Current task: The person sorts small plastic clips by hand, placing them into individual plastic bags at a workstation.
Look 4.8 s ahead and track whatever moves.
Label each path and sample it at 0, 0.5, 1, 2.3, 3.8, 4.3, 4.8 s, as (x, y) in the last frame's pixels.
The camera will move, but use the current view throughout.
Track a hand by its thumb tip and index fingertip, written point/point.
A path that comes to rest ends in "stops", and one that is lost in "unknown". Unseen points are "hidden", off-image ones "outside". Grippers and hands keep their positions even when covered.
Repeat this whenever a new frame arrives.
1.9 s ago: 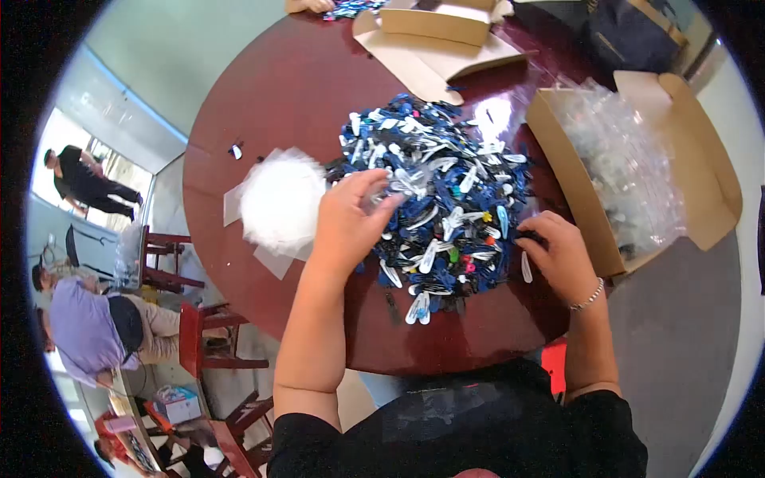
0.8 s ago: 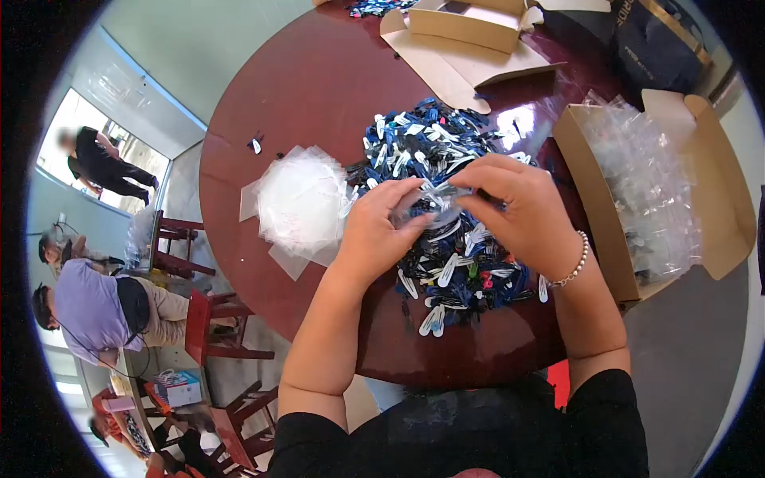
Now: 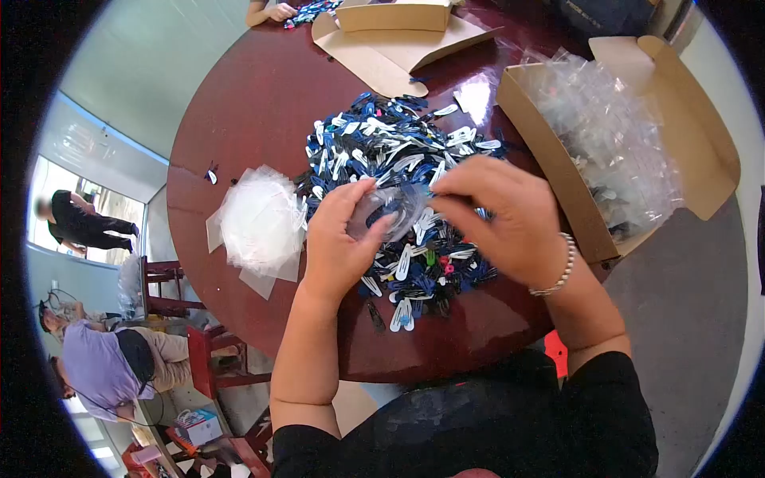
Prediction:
small clear plastic bag: (391, 209) (365, 194) (363, 194) (341, 186) (349, 196) (350, 187) (297, 176)
dark blue snap hair clip: hidden hidden (502, 210) (385, 127) (353, 180) hidden hidden
left hand: (387, 218)/(369, 181) (368, 210)/(348, 174) (366, 209)/(348, 175) (340, 199)/(316, 174) (350, 203)/(325, 174) (345, 202)/(322, 172) (311, 190)/(307, 159)
right hand: (438, 205)/(440, 190) (505, 222)/(507, 204) (503, 216)/(507, 203) (387, 130)/(382, 113) (369, 186)/(368, 174) (371, 172)/(380, 166) (379, 180)/(371, 161)

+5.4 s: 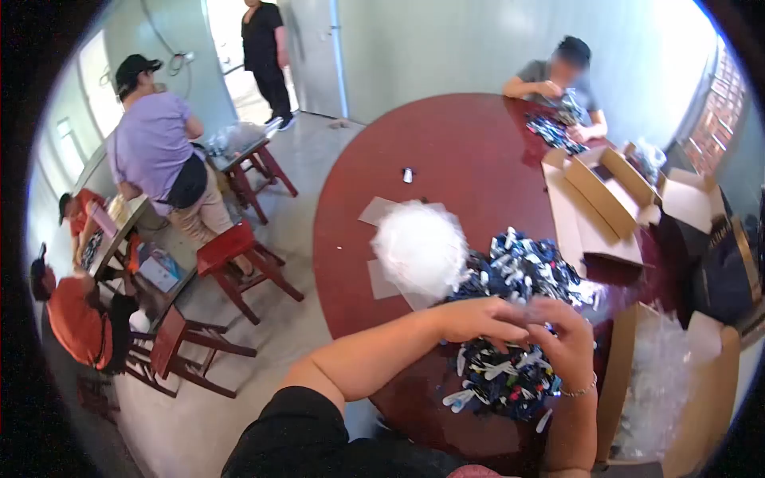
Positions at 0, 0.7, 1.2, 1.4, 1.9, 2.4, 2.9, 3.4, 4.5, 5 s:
small clear plastic bag: (526, 314) (541, 301) (614, 301) (675, 330) hidden hidden hidden hidden hidden hidden
left hand: (521, 337)/(539, 331) (512, 324)/(528, 316) (519, 309)/(527, 302) (520, 309)/(526, 302) (518, 315)/(520, 307) (523, 370)/(529, 361) (501, 387)/(511, 385) (501, 384)/(509, 384) (497, 376)/(507, 376) (499, 396)/(506, 389)
right hand: (531, 329)/(533, 312) (541, 323)/(554, 299) (622, 314)/(626, 311) (682, 342)/(684, 339) (604, 391)/(616, 377) (450, 415)/(436, 399) (459, 374)/(459, 349) (467, 360)/(469, 332) (469, 353)/(471, 332) (471, 350)/(473, 325)

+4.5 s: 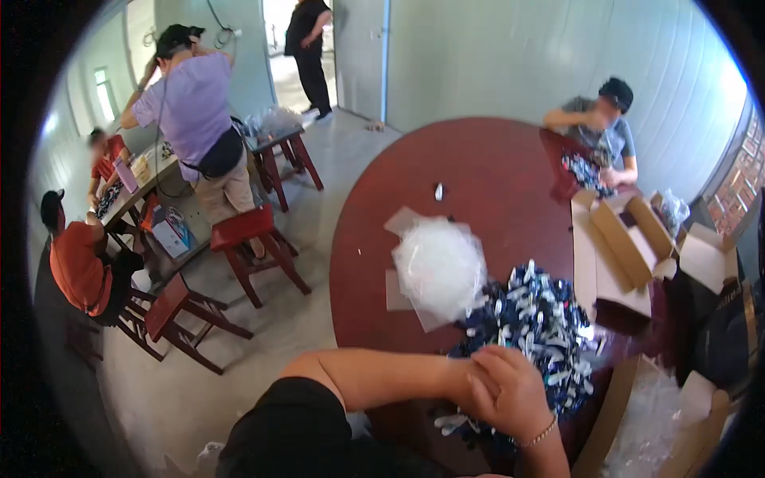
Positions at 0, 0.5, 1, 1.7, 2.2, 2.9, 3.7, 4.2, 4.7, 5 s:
small clear plastic bag: hidden hidden hidden (501, 309) (536, 314) (532, 319) (543, 321) (537, 340) (533, 342) (528, 337)
left hand: (492, 405)/(502, 408) (492, 426)/(500, 420) (464, 473)/(470, 452) (515, 445)/(515, 425) (517, 317)/(546, 329) (527, 321)/(532, 328) (524, 327)/(527, 332) (524, 349)/(526, 344) (524, 345)/(528, 337) (512, 337)/(536, 322)
right hand: (473, 379)/(479, 359) (476, 377)/(482, 352) (446, 342)/(439, 322) (528, 326)/(526, 320) (550, 350)/(553, 349) (553, 356)/(544, 349) (561, 340)/(564, 328) (540, 352)/(548, 352) (544, 357)/(545, 348) (533, 362)/(530, 347)

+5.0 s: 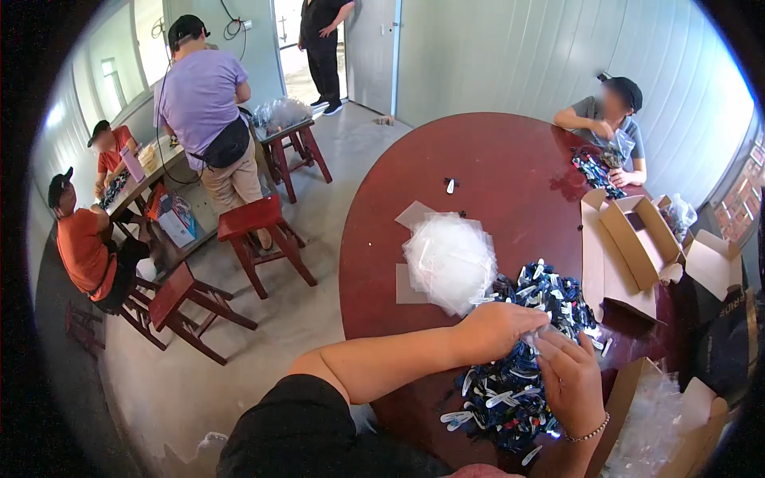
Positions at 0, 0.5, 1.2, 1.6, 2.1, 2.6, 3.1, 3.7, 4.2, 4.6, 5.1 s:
small clear plastic bag: (538, 335) (540, 321) (538, 339) (538, 342) (537, 340) (522, 334) (528, 318) (532, 300) (533, 313) (534, 313) (540, 315)
left hand: (522, 334)/(545, 320) (518, 331)/(539, 301) (518, 346)/(546, 322) (518, 348)/(549, 323) (518, 350)/(550, 325) (520, 342)/(530, 327) (520, 327)/(521, 312) (521, 310)/(521, 292) (524, 320)/(524, 303) (524, 319)/(523, 302) (525, 322)/(522, 308)
right hand: (542, 360)/(540, 345) (525, 370)/(533, 336) (499, 384)/(511, 342) (496, 383)/(508, 343) (501, 376)/(506, 349) (527, 375)/(527, 341) (543, 369)/(547, 336) (482, 368)/(472, 343) (483, 377)/(482, 361) (498, 370)/(501, 355) (561, 334)/(566, 322)

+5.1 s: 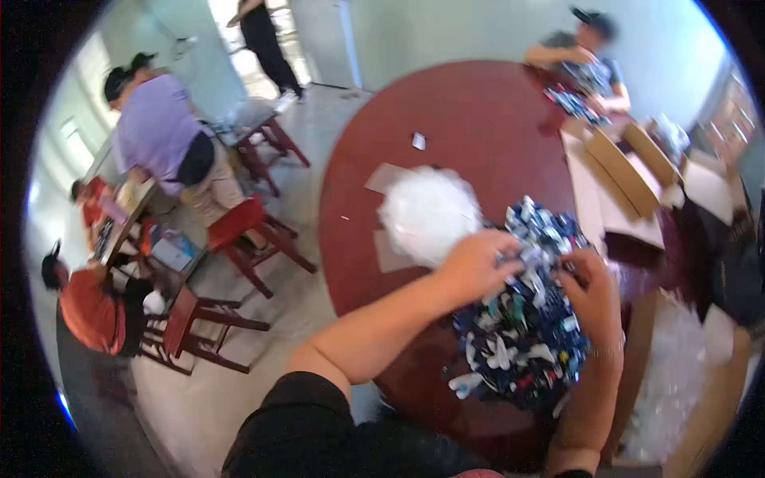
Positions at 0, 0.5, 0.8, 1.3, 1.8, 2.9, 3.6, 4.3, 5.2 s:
small clear plastic bag: (534, 258) (523, 258) (522, 262) (523, 272) (526, 269) (527, 268) (526, 261) (524, 269) (544, 248)
small black claw clips: hidden (586, 259) (585, 258) (561, 266) (516, 264) hidden hidden hidden (516, 274)
black snap hair clip: hidden hidden hidden hidden hidden hidden (562, 278) (538, 267) (542, 273)
left hand: (519, 268)/(513, 254) (517, 270)/(514, 249) (516, 272)/(515, 251) (514, 276)/(521, 248) (513, 277)/(522, 249) (514, 275)/(520, 248) (517, 271)/(518, 247) (515, 277)/(521, 248) (515, 236)/(539, 247)
right hand: (561, 277)/(564, 262) (600, 245)/(587, 238) (604, 242)/(586, 238) (573, 263)/(566, 262) (585, 256)/(581, 250) (574, 270)/(578, 261) (561, 284)/(562, 277) (552, 280)/(554, 265) (559, 269)/(575, 238)

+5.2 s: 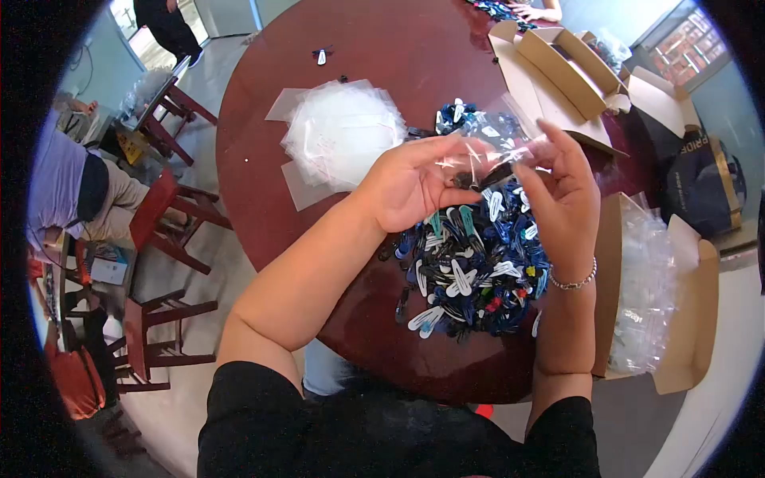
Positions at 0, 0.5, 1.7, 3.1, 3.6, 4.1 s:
small clear plastic bag: (493, 146) (532, 192) hidden hidden hidden hidden
small clear plastic bag: hidden hidden hidden hidden (508, 229) (526, 231)
black snap hair clip: (495, 176) (530, 212) hidden hidden hidden hidden
left hand: (453, 134)/(485, 146) (485, 171)/(485, 174) (454, 133)/(462, 143) (511, 287)/(501, 274) (495, 217)/(501, 165) (496, 225)/(491, 230)
right hand: (517, 170)/(532, 131) (566, 182)/(563, 174) (568, 318)/(574, 304) (411, 209)/(419, 199) (531, 218)/(528, 215) (566, 228)/(570, 210)

